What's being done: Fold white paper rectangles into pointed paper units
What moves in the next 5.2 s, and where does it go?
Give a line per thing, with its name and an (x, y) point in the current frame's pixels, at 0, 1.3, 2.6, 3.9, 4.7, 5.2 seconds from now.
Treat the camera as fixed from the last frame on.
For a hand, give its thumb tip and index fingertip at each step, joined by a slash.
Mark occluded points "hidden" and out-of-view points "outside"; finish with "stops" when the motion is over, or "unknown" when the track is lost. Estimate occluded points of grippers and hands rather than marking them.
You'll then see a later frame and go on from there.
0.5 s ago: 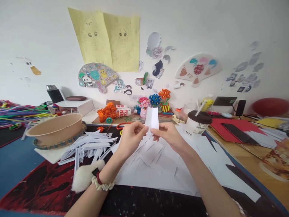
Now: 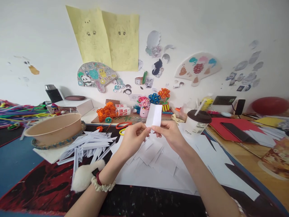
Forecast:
small white folded paper: (154, 116) (156, 116) (151, 127) (151, 132) stops
left hand: (152, 129)/(149, 135) (155, 131)/(152, 136) (147, 126)/(145, 131) (144, 130)/(152, 127) (148, 126)/(147, 133) (148, 124)/(146, 133)
right hand: (151, 126)/(152, 131) (153, 125)/(156, 130) (147, 129)/(148, 134) (153, 123)/(148, 124) (152, 124)/(150, 130) (149, 129)/(146, 125)

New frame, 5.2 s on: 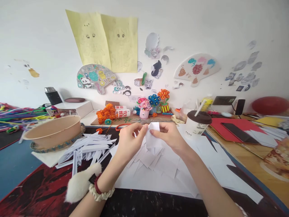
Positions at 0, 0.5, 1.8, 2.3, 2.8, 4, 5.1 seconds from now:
left hand: (147, 126)/(146, 135) (147, 126)/(146, 129) (148, 127)/(145, 132) (149, 126)/(148, 129) (149, 126)/(148, 131) (147, 127)/(144, 136) (149, 130)/(146, 140)
right hand: (149, 131)/(146, 127) (149, 133)/(144, 127) (148, 131)/(143, 128) (150, 131)/(147, 132) (149, 133)/(145, 134) (148, 134)/(148, 136) (151, 132)/(151, 136)

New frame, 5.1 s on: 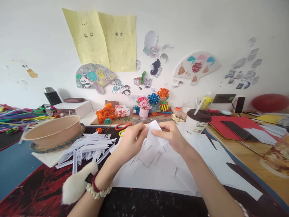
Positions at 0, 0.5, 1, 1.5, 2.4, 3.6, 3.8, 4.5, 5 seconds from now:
small white folded paper: (155, 133) (149, 116) (152, 115) (157, 118) (149, 116) stops
left hand: (148, 129)/(145, 139) (143, 122)/(138, 126) (148, 125)/(144, 133) (144, 131)/(153, 127) (147, 127)/(144, 122) (148, 125)/(146, 130) (147, 125)/(144, 131) (149, 126)/(145, 132) (148, 125)/(147, 131)
right hand: (150, 131)/(150, 135) (152, 124)/(152, 117) (153, 121)/(153, 127) (154, 125)/(159, 132) (151, 125)/(152, 132) (148, 127)/(148, 129) stops

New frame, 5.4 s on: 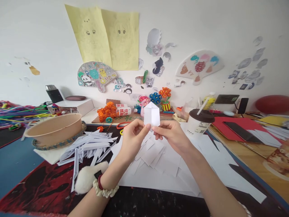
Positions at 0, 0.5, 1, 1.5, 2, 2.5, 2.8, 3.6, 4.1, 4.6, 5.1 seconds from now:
small white folded paper: (152, 115) (152, 116) (152, 117) (154, 114) (155, 113) (154, 112) (152, 112) (152, 114) (155, 114) (157, 126) (154, 144)
left hand: (151, 125)/(148, 131) (152, 125)/(149, 133) (146, 122)/(148, 134) (157, 128)/(153, 136) (157, 129)/(154, 135) (154, 127)/(150, 135) (154, 128)/(150, 136) (155, 128)/(151, 135) (154, 127)/(151, 135) (151, 129)/(149, 134) (150, 143)/(144, 147)
right hand: (152, 128)/(154, 132) (153, 127)/(154, 131) (152, 127)/(155, 131) (155, 125)/(156, 130) (155, 125)/(156, 129) (154, 124)/(154, 129) (154, 123)/(157, 130) (156, 122)/(157, 133) (154, 123)/(153, 130) (160, 119)/(160, 124) (159, 141)/(164, 148)

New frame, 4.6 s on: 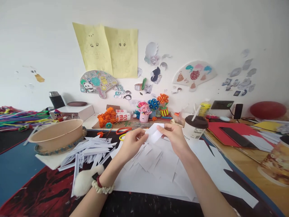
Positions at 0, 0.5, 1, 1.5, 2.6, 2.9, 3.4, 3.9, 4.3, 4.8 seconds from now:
small white folded paper: (154, 133) (151, 150) (151, 162) (153, 164) (154, 164) (153, 162) (152, 163) stops
left hand: (148, 135)/(146, 140) (147, 148)/(142, 152) (145, 154)/(147, 158) (146, 157)/(147, 159) (144, 158)/(147, 160) (143, 157)/(149, 157) (144, 157)/(152, 160) (143, 160)/(152, 162) (146, 161)/(151, 165) (148, 162)/(150, 167)
right hand: (156, 126)/(157, 131) (155, 147)/(161, 153) (156, 160)/(155, 160) (157, 160)/(158, 161) (161, 157)/(160, 161) (161, 156)/(156, 158) (163, 157)/(156, 162) (163, 158)/(155, 163) stops

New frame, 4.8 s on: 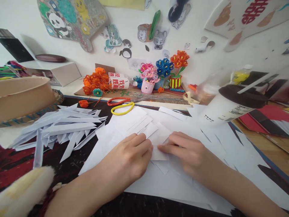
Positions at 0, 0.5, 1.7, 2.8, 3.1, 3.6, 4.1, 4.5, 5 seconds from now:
left hand: (150, 152)/(151, 155) (151, 151)/(153, 150) (149, 151)/(150, 149) (147, 149)/(152, 147) (142, 150)/(154, 149) (140, 152)/(151, 152) (139, 151)/(152, 149) (139, 152)/(151, 151) (141, 153)/(151, 153)
right hand: (176, 147)/(160, 153) (174, 146)/(160, 155) (181, 146)/(159, 152) (180, 145)/(158, 151) (164, 148)/(160, 145) (153, 145)/(155, 137) (156, 149)/(157, 141) (157, 152)/(166, 145) (157, 151)/(175, 145)

